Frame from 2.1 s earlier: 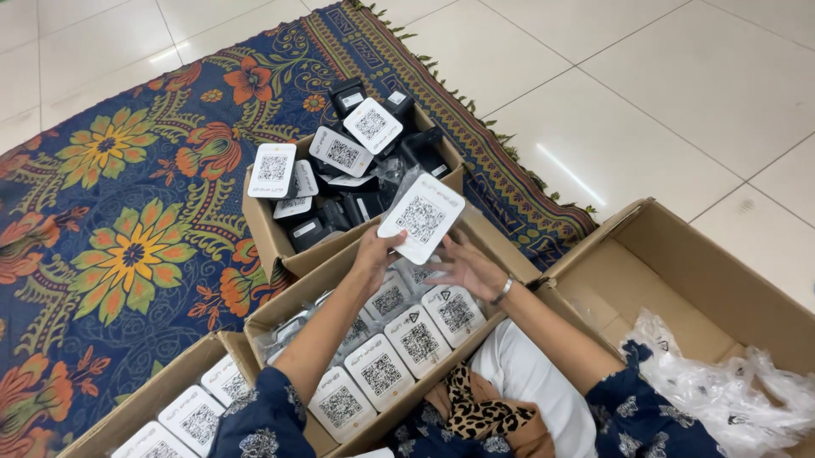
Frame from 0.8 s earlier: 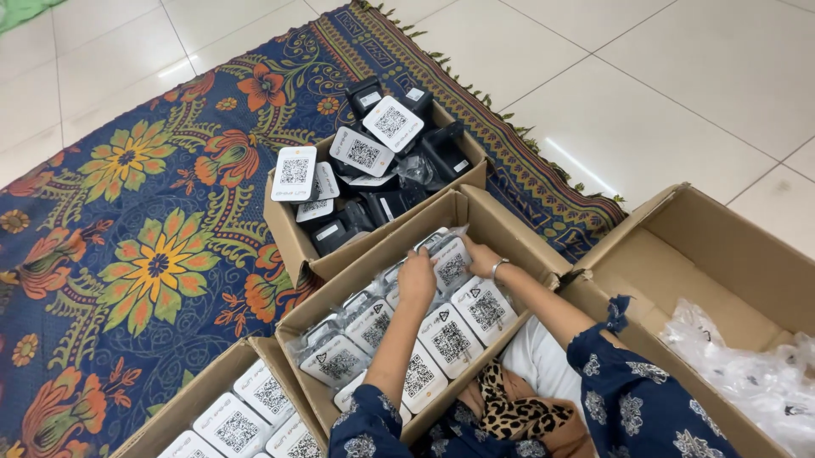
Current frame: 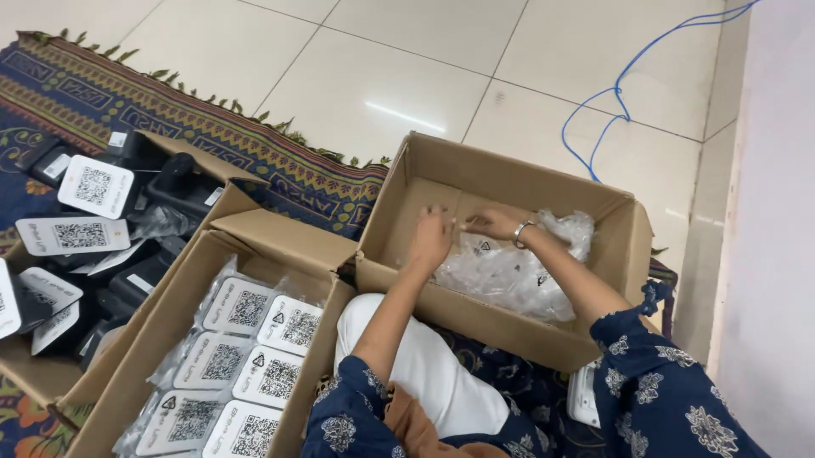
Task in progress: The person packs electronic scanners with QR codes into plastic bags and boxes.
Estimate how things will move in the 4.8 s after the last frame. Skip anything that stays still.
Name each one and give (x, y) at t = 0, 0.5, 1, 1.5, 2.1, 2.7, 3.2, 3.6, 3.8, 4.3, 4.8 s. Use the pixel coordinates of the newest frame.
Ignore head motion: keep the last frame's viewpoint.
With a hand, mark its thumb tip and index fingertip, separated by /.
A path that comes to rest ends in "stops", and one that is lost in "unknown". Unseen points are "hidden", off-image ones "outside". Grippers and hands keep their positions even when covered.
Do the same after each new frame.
black scanner with white QR code face: (134, 282) (134, 282) (134, 282) (134, 282) (134, 282) (134, 282) (134, 282) (134, 282) (134, 282) (134, 282) (139, 258)
clear plastic bag: (466, 248) (434, 205) (231, 243) (182, 327) (217, 341) (211, 368) (149, 366) (161, 363) (144, 371) (131, 355) (14, 379)
left hand: (452, 220)/(443, 207) (419, 197)/(412, 197) (163, 269)/(170, 261) (150, 363)/(130, 327) (144, 338)/(158, 337) (146, 339)/(163, 321) (52, 387)/(71, 378) (149, 345)/(87, 352) (192, 344)/(160, 337) (97, 389)/(101, 379) outside
right hand: (466, 227)/(473, 216) (424, 190)/(420, 185) (339, 189)/(330, 212) (211, 288)/(170, 304) (182, 347)/(162, 346) (179, 385)/(154, 370) (191, 325)/(174, 290) (190, 342)/(193, 290) (207, 352)/(197, 307) (200, 309)/(195, 314) (154, 278)/(180, 273)

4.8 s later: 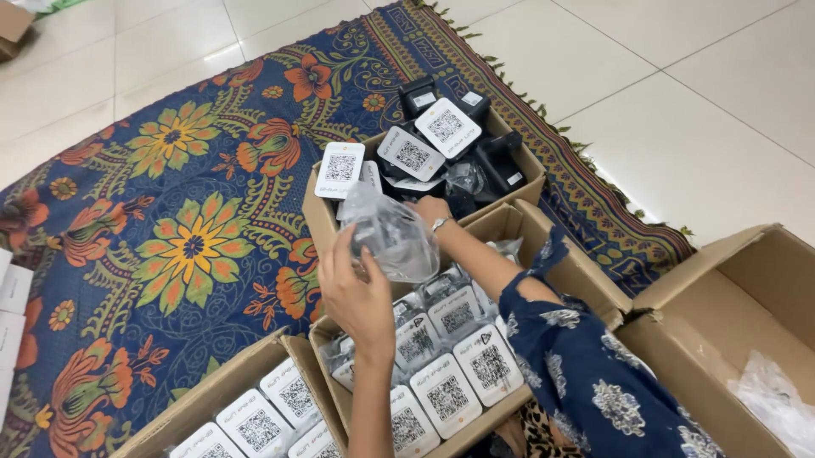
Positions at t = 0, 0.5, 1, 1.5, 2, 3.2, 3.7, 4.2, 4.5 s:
black scanner with white QR code face: (454, 195) (453, 174) (610, 196) (557, 263) (556, 298) (514, 382) (517, 402) (520, 381) (495, 371)
clear plastic bag: (390, 237) (419, 219) (398, 253) (491, 314) (499, 317) (498, 352) (495, 366) (497, 336) (485, 336)
left hand: (363, 250)/(350, 227) (369, 254)/(356, 217) (349, 257)/(342, 219) (472, 243)/(483, 222) (478, 269)/(496, 231) (482, 360)/(498, 331) (460, 342)/(448, 334) (457, 320)/(447, 316) (461, 296)/(463, 291)
right hand: (405, 207)/(420, 214) (469, 178)/(487, 153) (657, 206)/(629, 197) (600, 252)/(567, 235) (580, 278)/(564, 265) (500, 336)/(488, 319) (501, 335)/(527, 331) (524, 295)/(531, 296) (504, 285)/(498, 287)

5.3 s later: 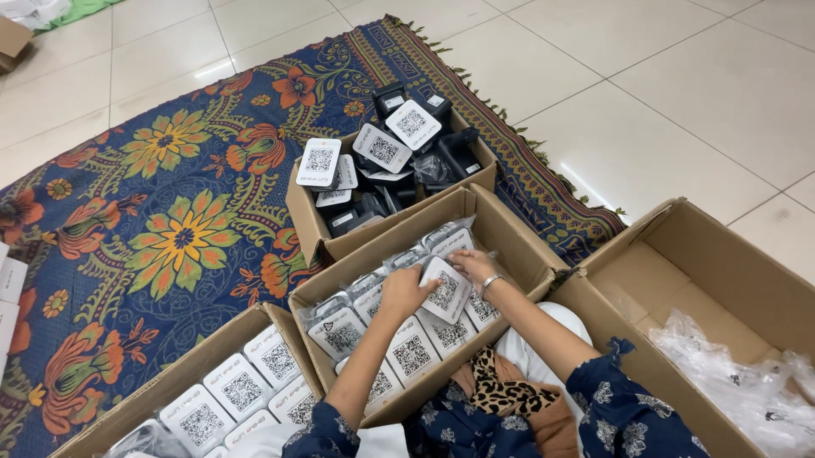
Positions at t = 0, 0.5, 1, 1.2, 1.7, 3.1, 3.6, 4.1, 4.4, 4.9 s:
black scanner with white QR code face: (443, 289) (427, 245) (407, 289) (375, 348) (384, 386) hidden hidden (399, 357) stops
black scanner with white QR code face: (413, 125) (413, 125) (413, 125) (413, 125) (413, 125) (424, 118) (425, 110) (499, 136) (626, 187) (673, 252)
clear plastic bag: (443, 286) (430, 250) (405, 284) (375, 344) (385, 386) hidden hidden (397, 354) stops
left hand: (442, 287)/(422, 278) (413, 256)/(409, 256) (379, 290)/(369, 276) (361, 331)/(358, 309) (373, 386)/(368, 370) (421, 139)/(414, 150) (425, 130)/(420, 129) (459, 150)/(461, 148) (574, 200)/(569, 192) (627, 261)/(632, 254)
right hand: (450, 257)/(449, 255) (470, 240)/(468, 247) (427, 286)/(420, 246) (392, 347)/(371, 305) (410, 390)/(381, 347) (434, 208)/(438, 187) (431, 207)/(435, 189) (491, 188)/(481, 187) (663, 215)/(649, 216) (684, 332)/(689, 312)

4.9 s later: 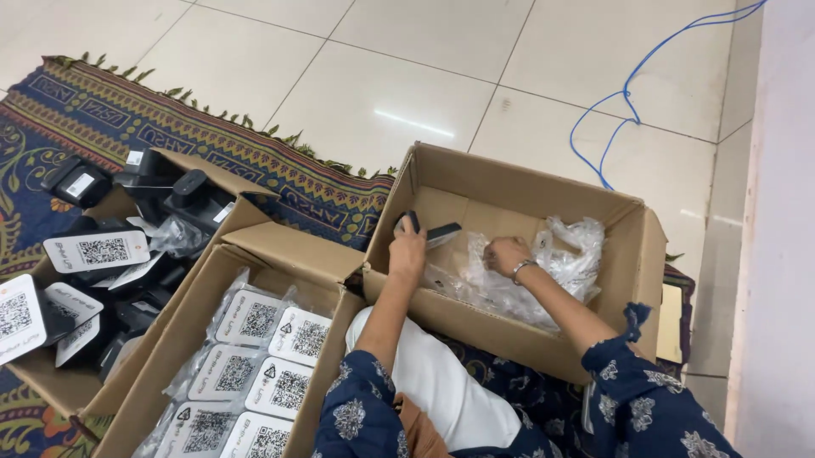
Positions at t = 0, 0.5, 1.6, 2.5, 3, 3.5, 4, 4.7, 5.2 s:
black scanner with white QR code face: (430, 234) hidden (395, 305) stops
clear plastic bag: (490, 265) (408, 221) (190, 382) (177, 385) (212, 410) (221, 417) (243, 401) (152, 388) (214, 326)
left hand: (417, 241)/(418, 231) (370, 217)/(386, 216) (78, 420)/(156, 383) (134, 407)/(133, 393) (133, 405)/(134, 395) (107, 415)/(143, 385) (144, 411)/(137, 399) (59, 424)/(9, 441) (234, 331)/(228, 315)
right hand: (490, 274)/(485, 254) (415, 192)/(417, 196) (191, 323)/(203, 339) (176, 359)/(171, 350) outside/(147, 435) outside/(137, 428) (173, 408)/(167, 386) (209, 338)/(202, 337) (273, 322)/(255, 283)

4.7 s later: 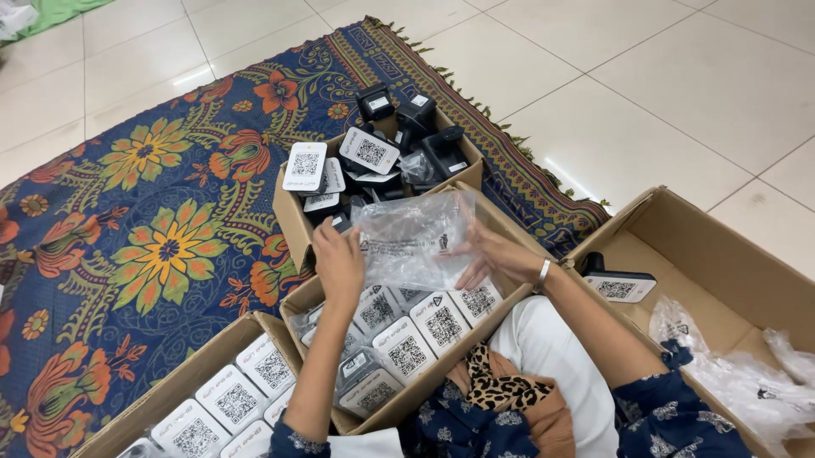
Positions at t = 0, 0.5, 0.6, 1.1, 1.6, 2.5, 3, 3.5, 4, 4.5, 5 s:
black scanner with white QR code face: (618, 286) (618, 286) (618, 286) (586, 284) (610, 248) (409, 263) (417, 253) (382, 269) (402, 303) (397, 297) (415, 296)
clear plastic bag: (411, 239) (461, 224) (474, 220) (544, 218) (496, 223) (375, 281) (386, 269) (376, 268) (403, 284) (395, 276) (409, 280)
left hand: (357, 227)/(329, 220) (473, 236)/(479, 222) (478, 227)/(484, 212) (526, 227)/(542, 216) (463, 215)/(476, 194) (365, 247)/(373, 215) (376, 268)/(387, 228) (435, 278)/(439, 223) (406, 269)/(403, 233) (371, 257)/(367, 235) (408, 303)/(416, 254)
right hand: (476, 226)/(449, 228) (492, 249)/(488, 216) (532, 223)/(517, 213) (602, 281)/(602, 262) (633, 237)/(634, 230) (449, 241)/(438, 241) (453, 235)/(444, 243) (434, 264)/(426, 258) (418, 268)/(422, 260) (413, 257)/(420, 258) (425, 259)/(421, 259)

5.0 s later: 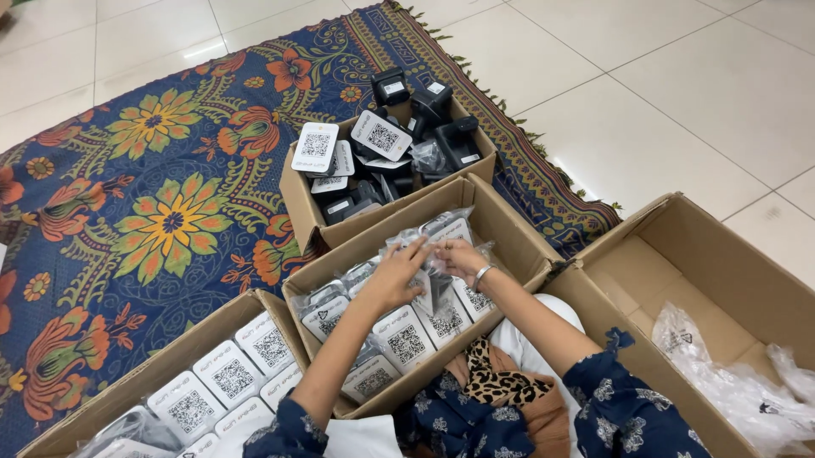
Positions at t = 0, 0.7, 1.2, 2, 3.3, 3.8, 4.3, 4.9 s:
black scanner with white QR code face: (430, 288) (414, 273) (399, 276) (418, 342) (431, 325) stops
clear plastic bag: (425, 271) (414, 273) (397, 270) (418, 342) (428, 323) stops
clear plastic bag: hidden hidden hidden hidden (630, 213) (485, 218) (408, 218) (396, 224)
left hand: (422, 294)/(433, 245) (410, 259)/(397, 245) (376, 297)/(376, 284) (395, 325)/(395, 316) (607, 238)/(594, 215) (428, 217)/(438, 232) (343, 227)/(360, 227) (346, 222)/(331, 196)
right hand: (437, 250)/(433, 250) (449, 246)/(443, 248) (420, 282)/(419, 245) (435, 338)/(408, 313) (639, 214)/(640, 221) (506, 201)/(497, 196) (455, 206)/(444, 201) (457, 203)/(443, 202)

